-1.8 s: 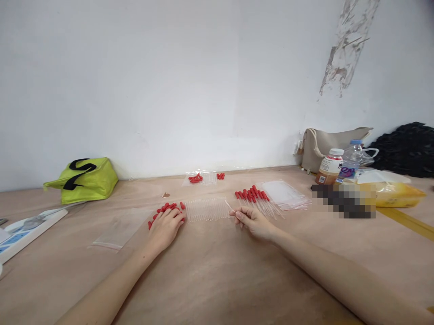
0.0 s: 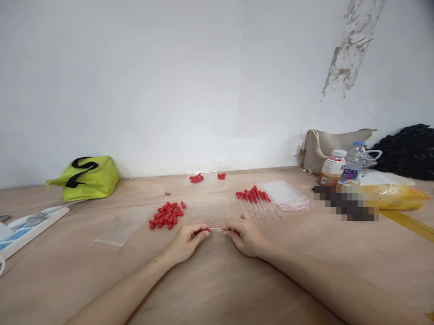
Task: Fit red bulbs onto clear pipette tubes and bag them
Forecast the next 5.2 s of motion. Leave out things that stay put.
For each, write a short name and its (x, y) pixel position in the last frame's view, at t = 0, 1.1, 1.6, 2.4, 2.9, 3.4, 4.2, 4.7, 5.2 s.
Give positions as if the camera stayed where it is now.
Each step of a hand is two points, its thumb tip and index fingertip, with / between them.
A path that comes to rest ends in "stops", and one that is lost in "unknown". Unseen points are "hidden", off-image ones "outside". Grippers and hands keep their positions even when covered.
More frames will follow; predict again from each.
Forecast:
clear pipette tube: hidden hidden hidden hidden hidden (226, 201) (225, 222) (222, 226) (220, 229)
left hand: (209, 231)/(211, 237) (209, 235)/(214, 229) (205, 234)/(210, 232) (205, 234)/(210, 232) (193, 220)/(194, 220) (183, 213)/(185, 213) (207, 232)/(210, 223) (211, 231)/(214, 230) (211, 228)/(213, 233)
right hand: (226, 231)/(222, 234) (225, 238)/(225, 239) (244, 193)/(246, 200) (235, 202)/(236, 203) (227, 203)/(231, 207) (230, 203)/(233, 206) (233, 226)/(230, 227) (230, 230)/(228, 230) (225, 233)/(228, 236)

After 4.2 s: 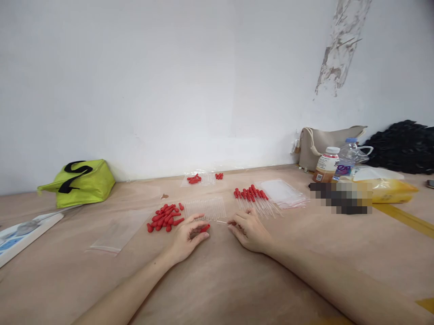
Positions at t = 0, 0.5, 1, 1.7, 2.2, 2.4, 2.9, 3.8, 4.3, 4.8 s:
red rubber bulb: (204, 227) (208, 229) (207, 227) (209, 236) (208, 238) (210, 230) hidden hidden hidden hidden
clear pipette tube: (224, 222) (221, 227) (220, 230) (219, 235) (216, 239) (223, 232) hidden hidden hidden hidden
clear pipette tube: hidden hidden hidden hidden hidden hidden hidden hidden (223, 200) (228, 222)
left hand: (207, 233)/(209, 224) (211, 232)/(213, 231) (210, 229)/(213, 233) (213, 239)/(213, 245) (208, 241)/(218, 232) (206, 236)/(212, 220) (202, 230)/(208, 225) (179, 224)/(179, 217) (186, 220)/(187, 219) (212, 235)/(218, 236)
right hand: (232, 226)/(230, 227) (229, 230)/(227, 230) (225, 233)/(228, 236) (226, 235)/(225, 238) (222, 239)/(222, 243) (229, 230)/(229, 235) (241, 194)/(244, 194) (225, 203)/(229, 202) (224, 199)/(227, 203) (236, 227)/(230, 224)

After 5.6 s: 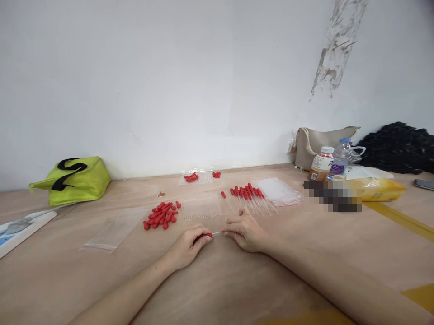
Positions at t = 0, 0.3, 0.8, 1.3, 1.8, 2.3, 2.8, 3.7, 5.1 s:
red rubber bulb: hidden hidden hidden hidden hidden hidden hidden (205, 228) (206, 238)
clear pipette tube: hidden hidden hidden hidden hidden hidden (219, 200) (223, 225) (217, 236)
left hand: (210, 235)/(212, 240) (212, 239)/(213, 244) (208, 237)/(216, 233) (205, 235)/(210, 232) (204, 235)/(210, 232) (183, 216)/(178, 216) (173, 212)/(168, 217) (207, 230)/(211, 231) (212, 239)/(213, 242)
right hand: (227, 233)/(222, 235) (226, 235)/(225, 238) (225, 237)/(228, 239) (239, 191)/(242, 199) (234, 195)/(240, 202) (219, 202)/(222, 203) (220, 199)/(222, 203) (232, 228)/(227, 229) (224, 236)/(227, 245)

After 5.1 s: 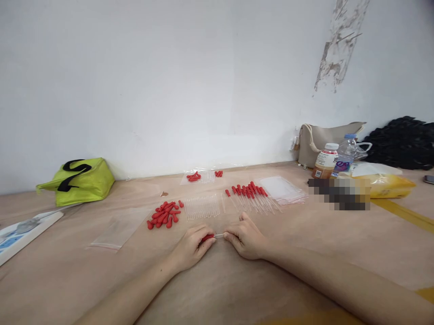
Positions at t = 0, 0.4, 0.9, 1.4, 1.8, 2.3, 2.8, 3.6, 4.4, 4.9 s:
red rubber bulb: (210, 237) (210, 235) (242, 177) hidden hidden hidden hidden hidden hidden hidden
clear pipette tube: (220, 235) (219, 235) (248, 186) hidden hidden hidden hidden hidden hidden hidden
left hand: (215, 238)/(216, 241) (213, 237)/(214, 237) (210, 235)/(216, 232) (211, 237)/(218, 232) (209, 235)/(215, 225) (180, 215)/(173, 213) (179, 213)/(175, 214) (210, 231)/(213, 233) (211, 228)/(216, 227) (213, 232)/(214, 237)
right hand: (227, 235)/(230, 243) (225, 236)/(228, 239) (247, 186)/(247, 182) (240, 190)/(242, 191) (224, 200)/(228, 201) (233, 196)/(236, 198) (237, 195)/(238, 200) (231, 196)/(235, 199) (227, 227)/(229, 228) (227, 228)/(228, 232)

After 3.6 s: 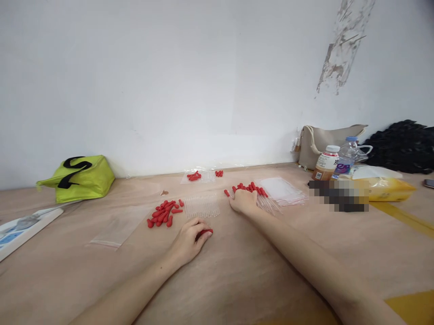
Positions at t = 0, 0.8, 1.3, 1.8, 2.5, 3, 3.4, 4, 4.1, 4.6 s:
red rubber bulb: (207, 231) (209, 224) (209, 231) (210, 233) (217, 210) (233, 188) hidden hidden hidden hidden
clear pipette tube: hidden (221, 223) (220, 230) (219, 232) (231, 215) hidden hidden hidden hidden hidden
clear pipette tube: hidden hidden hidden hidden hidden hidden hidden hidden (215, 206) (231, 207)
left hand: (210, 231)/(213, 233) (211, 228)/(216, 227) (213, 232)/(214, 237) (213, 234)/(215, 240) (209, 233)/(213, 215) (210, 234)/(213, 231) (210, 234)/(214, 232) (179, 211)/(179, 211) (179, 210)/(179, 211) (205, 223)/(207, 220)
right hand: (231, 196)/(235, 200) (227, 227)/(229, 228) (227, 228)/(228, 232) (224, 231)/(229, 238) (234, 215)/(235, 221) (235, 195)/(236, 195) (221, 198)/(223, 198) (218, 203)/(218, 198) (218, 203)/(218, 198) (236, 212)/(229, 209)

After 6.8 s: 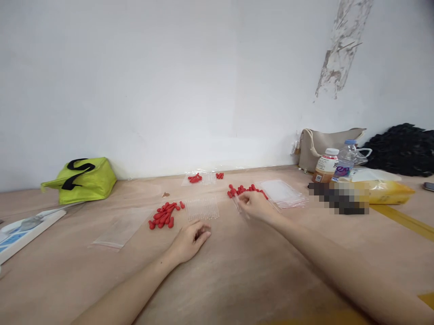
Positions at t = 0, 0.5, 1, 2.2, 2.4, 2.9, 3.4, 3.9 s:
red rubber bulb: (231, 188) (241, 188) hidden hidden hidden hidden hidden hidden
clear pipette tube: hidden hidden hidden (229, 217) (225, 225) (221, 230) stops
left hand: (208, 231)/(211, 225) (209, 233)/(213, 231) (201, 226)/(201, 226) (214, 231)/(214, 233) (214, 230)/(213, 234) (215, 232)/(216, 240) (215, 236)/(214, 243) (214, 233)/(216, 235)
right hand: (239, 204)/(238, 207) (241, 196)/(243, 196) (220, 203)/(221, 199) (235, 222)/(230, 221) (232, 228)/(229, 229) (229, 230)/(226, 232) (227, 233)/(227, 237) (225, 233)/(226, 237)

